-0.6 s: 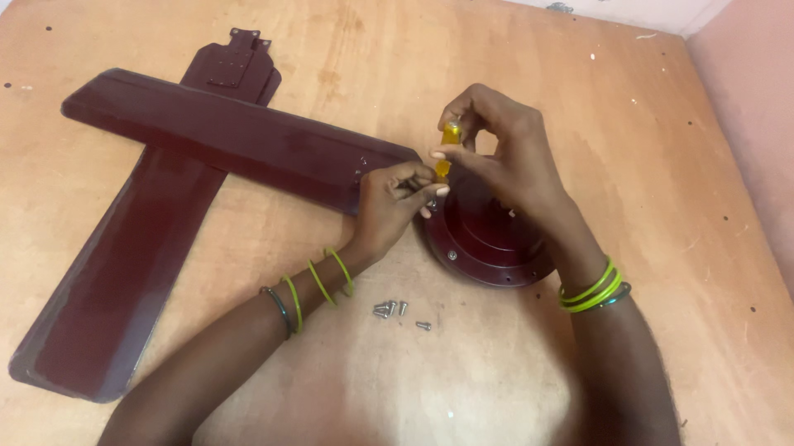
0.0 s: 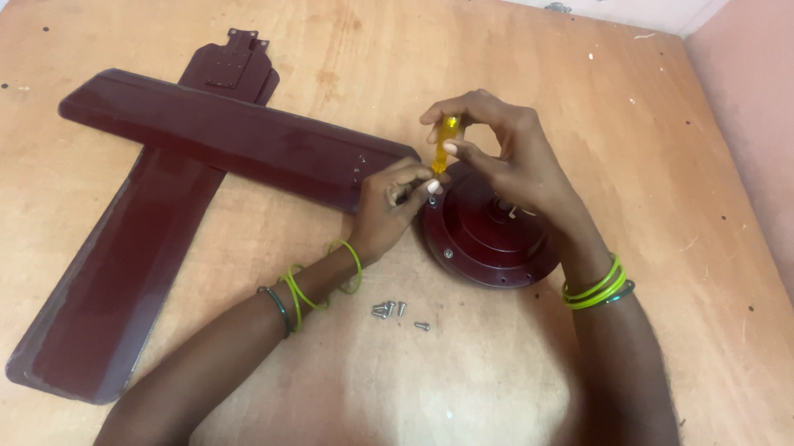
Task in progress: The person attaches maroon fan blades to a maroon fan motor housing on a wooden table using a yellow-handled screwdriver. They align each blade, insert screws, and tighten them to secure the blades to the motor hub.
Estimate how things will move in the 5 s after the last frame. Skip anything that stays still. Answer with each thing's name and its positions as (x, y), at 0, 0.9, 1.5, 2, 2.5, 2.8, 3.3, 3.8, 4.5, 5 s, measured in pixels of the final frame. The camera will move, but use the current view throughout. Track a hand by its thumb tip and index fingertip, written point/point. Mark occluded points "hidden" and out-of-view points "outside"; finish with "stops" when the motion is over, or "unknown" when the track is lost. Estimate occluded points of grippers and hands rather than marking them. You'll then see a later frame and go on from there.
right hand: (444, 148)/(429, 118) (438, 145)/(437, 119) (440, 141)/(431, 109) (436, 132)/(464, 122) (440, 135)/(445, 102) (433, 139)/(439, 113) (435, 140)/(440, 109) (432, 144)/(435, 107) (433, 143)/(436, 118) (442, 149)/(423, 117)

